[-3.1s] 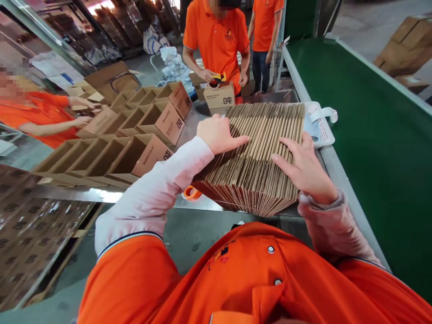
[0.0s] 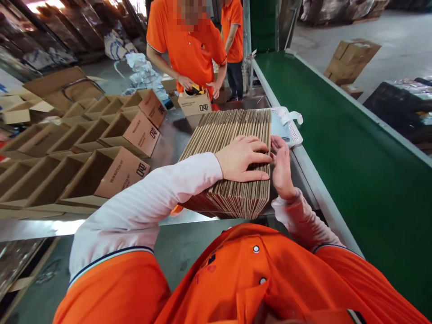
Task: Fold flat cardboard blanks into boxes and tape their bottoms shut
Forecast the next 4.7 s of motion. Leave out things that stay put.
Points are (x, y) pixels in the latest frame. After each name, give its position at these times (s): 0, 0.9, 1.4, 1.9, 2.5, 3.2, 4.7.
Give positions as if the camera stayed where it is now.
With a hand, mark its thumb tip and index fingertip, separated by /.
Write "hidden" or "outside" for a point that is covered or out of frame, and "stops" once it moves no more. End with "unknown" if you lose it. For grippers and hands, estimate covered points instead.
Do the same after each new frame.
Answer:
bundle of flat cardboard blanks: (229, 162) (241, 162) stops
left hand: (269, 180)/(271, 165) (276, 171)/(278, 167) stops
right hand: (281, 148)/(272, 136) (275, 154)/(273, 145) (274, 154)/(274, 143) unknown

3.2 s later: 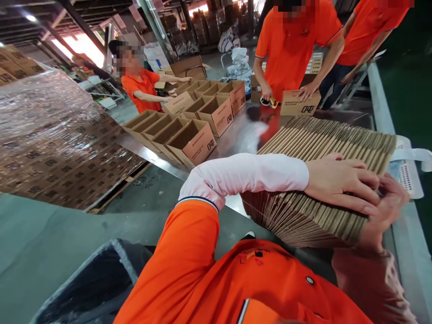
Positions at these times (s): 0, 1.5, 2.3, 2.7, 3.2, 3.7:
left hand: (378, 215)/(375, 209) (371, 213)/(375, 208) (371, 214)/(377, 209) (373, 214)/(376, 208) (369, 213)/(373, 207) (367, 212)/(372, 206)

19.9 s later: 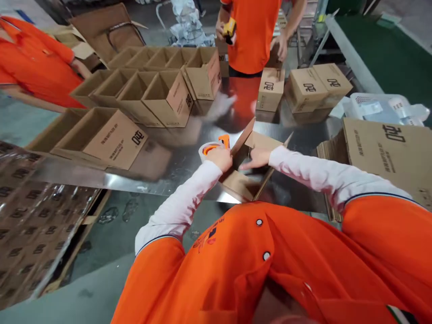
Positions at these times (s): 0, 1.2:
orange tape dispenser: (215, 147) (248, 164)
left hand: (233, 157)/(229, 157) (249, 178)/(243, 157)
right hand: (242, 168)/(252, 154) (253, 154)/(244, 154)

